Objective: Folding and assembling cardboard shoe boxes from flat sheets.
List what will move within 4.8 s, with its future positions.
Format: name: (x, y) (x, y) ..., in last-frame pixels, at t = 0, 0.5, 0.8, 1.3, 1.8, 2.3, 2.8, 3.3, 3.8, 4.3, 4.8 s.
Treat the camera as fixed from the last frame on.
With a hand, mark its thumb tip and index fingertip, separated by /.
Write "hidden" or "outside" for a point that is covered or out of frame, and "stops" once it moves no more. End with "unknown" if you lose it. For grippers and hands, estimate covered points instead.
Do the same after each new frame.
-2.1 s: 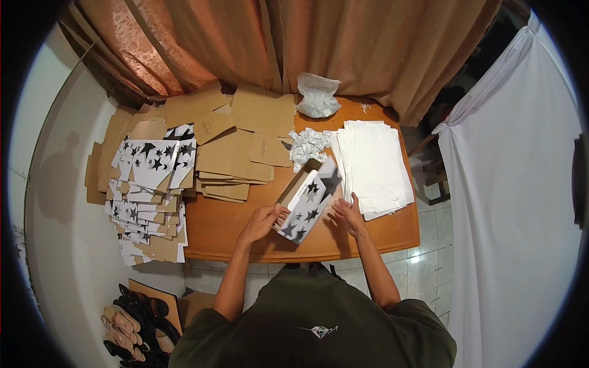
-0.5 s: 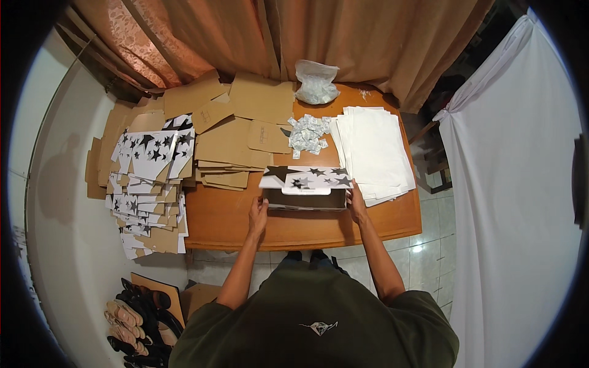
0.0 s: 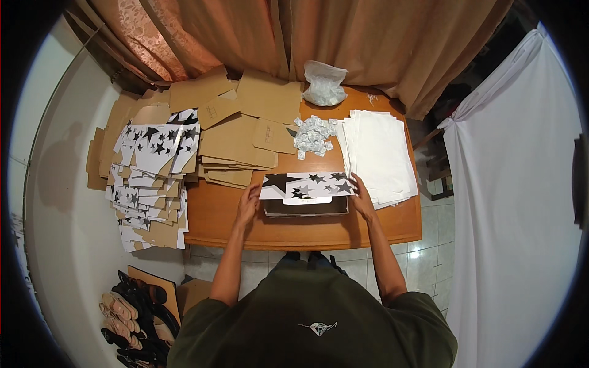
star-patterned shoe box: (306, 194) (305, 189) (306, 187) (305, 185) (299, 181) (301, 178) (299, 178) (301, 172) stops
left hand: (257, 193)/(259, 186) (266, 173)/(265, 172) (270, 169)/(268, 175) (257, 189)/(264, 189) (266, 194)/(259, 183) (268, 206)/(262, 194) (268, 205)/(263, 197) (295, 182)/(286, 166) (368, 177)/(357, 161) (367, 191)/(363, 177) (370, 162)/(375, 155)
right hand: (346, 191)/(349, 174) (341, 171)/(341, 172) (338, 169)/(341, 177) (350, 193)/(346, 191) (336, 190)/(339, 188) (333, 206)/(341, 189) (331, 202)/(341, 190) (362, 196)/(377, 186) (394, 182)/(400, 174) (377, 185)/(381, 166) (388, 163)/(390, 150)

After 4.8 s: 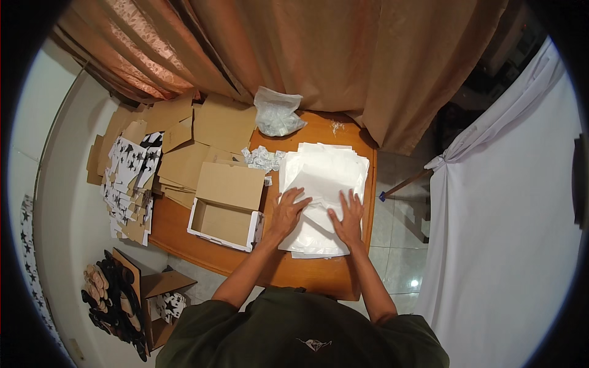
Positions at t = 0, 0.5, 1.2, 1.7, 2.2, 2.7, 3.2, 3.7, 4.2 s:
star-patterned shoe box: (227, 209) (227, 209) (227, 209) (227, 209) (227, 209) (239, 207) (226, 214) (216, 212) (210, 213)
white tissue paper sheet: (322, 201) (293, 212) (229, 207) (219, 215) (235, 215) (242, 226) (227, 233) (219, 233) (213, 231)
left hand: (304, 208)/(311, 200) (244, 225)/(260, 223) (196, 207)/(195, 195) (201, 205)/(196, 191) (224, 230)/(228, 212) (231, 233)/(240, 211) (219, 243)/(227, 218) (218, 232)/(221, 219) (238, 178)/(240, 171)
right hand: (328, 211)/(340, 195) (344, 188)/(332, 182) (269, 224)/(282, 217) (249, 232)/(257, 219) (247, 228)/(243, 213) (253, 229)/(252, 213) (239, 237)/(235, 221) (225, 232)/(230, 218) (254, 195)/(261, 186)

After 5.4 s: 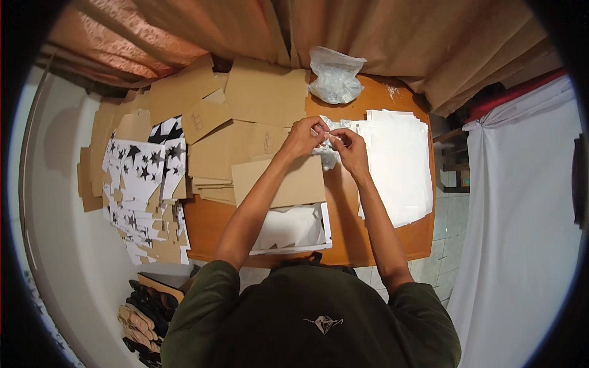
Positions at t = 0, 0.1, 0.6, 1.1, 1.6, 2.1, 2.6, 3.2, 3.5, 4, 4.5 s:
star-patterned shoe box: (285, 207) (285, 207) (285, 207) (280, 209) (285, 205) (280, 207) (282, 231) (286, 219) stops
small silica gel packet: (328, 134) (321, 149) (283, 223) (273, 235) (273, 235) (273, 235) hidden hidden hidden hidden hidden
left hand: (326, 137)/(325, 134) (319, 150)/(317, 146) (283, 222)/(280, 215) (266, 175)/(263, 164) (270, 166)/(267, 141) (266, 170)/(259, 156) (275, 233)/(271, 223) (282, 236)/(282, 232) (283, 237)/(284, 233) (288, 237)/(285, 232) (290, 238)/(287, 233)
right hand: (329, 139)/(330, 137) (323, 152)/(324, 149) (289, 221)/(288, 214) (290, 182)/(289, 166) (292, 176)/(298, 134) (291, 170)/(297, 148) (299, 223)/(301, 216) (309, 238)/(301, 233) (307, 237)/(302, 232) (303, 236)/(301, 232) (302, 236)/(301, 229)

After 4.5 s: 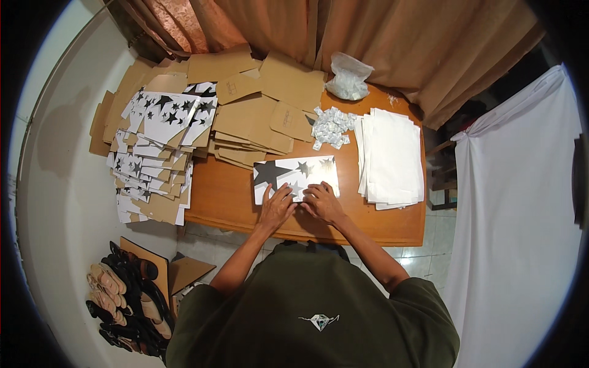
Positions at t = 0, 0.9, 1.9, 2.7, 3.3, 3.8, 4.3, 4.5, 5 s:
star-patterned shoe box: (295, 179) (293, 185) (215, 326) hidden hidden hidden hidden hidden hidden
left hand: (295, 204)/(293, 198) (340, 217)/(313, 211) (252, 335)/(220, 351) unknown
right hand: (307, 203)/(307, 196) (333, 183)/(326, 163) (264, 303)/(250, 302) unknown

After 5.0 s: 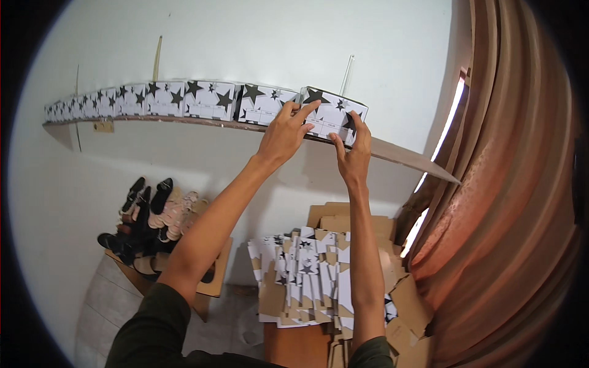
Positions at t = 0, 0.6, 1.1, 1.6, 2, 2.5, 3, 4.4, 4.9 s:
star-patterned shoe box: (333, 116) (318, 117) (321, 118) (329, 121) stops
star-patterned shoe box blank: (364, 287) (364, 287) (364, 287) (364, 287) (364, 287) (364, 287) (364, 287) (399, 286) (423, 358)
left hand: (311, 127)/(317, 102) (300, 126)/(305, 105) (307, 134)/(305, 108) (269, 265)/(266, 238) (290, 321)/(294, 301) (293, 350)/(297, 332) (318, 331)/(320, 316) (365, 277)/(380, 268) (395, 365)/(395, 362)
right hand: (332, 133)/(352, 112) (317, 129)/(337, 111) (314, 136)/(335, 117) (307, 259)/(327, 245) (318, 335)/(338, 331) outside/(342, 364) (342, 343)/(357, 338) (384, 317)/(413, 312) outside

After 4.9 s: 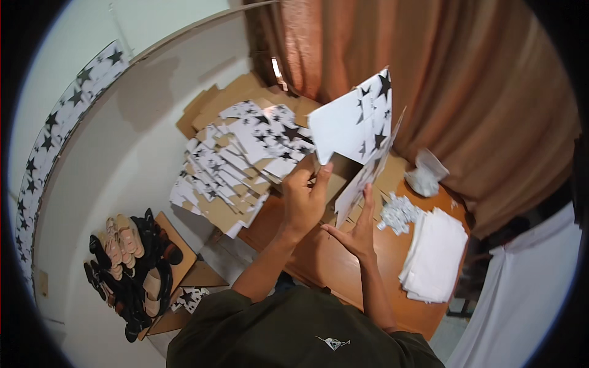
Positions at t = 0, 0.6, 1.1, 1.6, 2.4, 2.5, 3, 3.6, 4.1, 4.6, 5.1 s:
star-patterned shoe box blank: (357, 143) (411, 222) (382, 253) (348, 256) (357, 253) (360, 254) (362, 255) (369, 258) (371, 258) (375, 260) (376, 261)
left hand: (327, 166)/(327, 164) (395, 217)/(388, 213) (352, 216)/(352, 202) (323, 226)/(327, 212) (342, 233)/(344, 220) (347, 235)/(347, 222) (344, 238)/(345, 222) (370, 242)/(361, 224) (360, 248)/(352, 224) (368, 250)/(363, 227) (372, 250)/(370, 229)
right hand: (324, 229)/(368, 185) (421, 270)/(423, 262) (420, 250)/(417, 244) (381, 254)/(382, 247) (371, 259)/(380, 247) (374, 261)/(381, 247) (380, 266)/(394, 249) (373, 264)/(392, 250) (366, 266)/(388, 248) (368, 274)/(390, 250) (373, 282)/(393, 252)

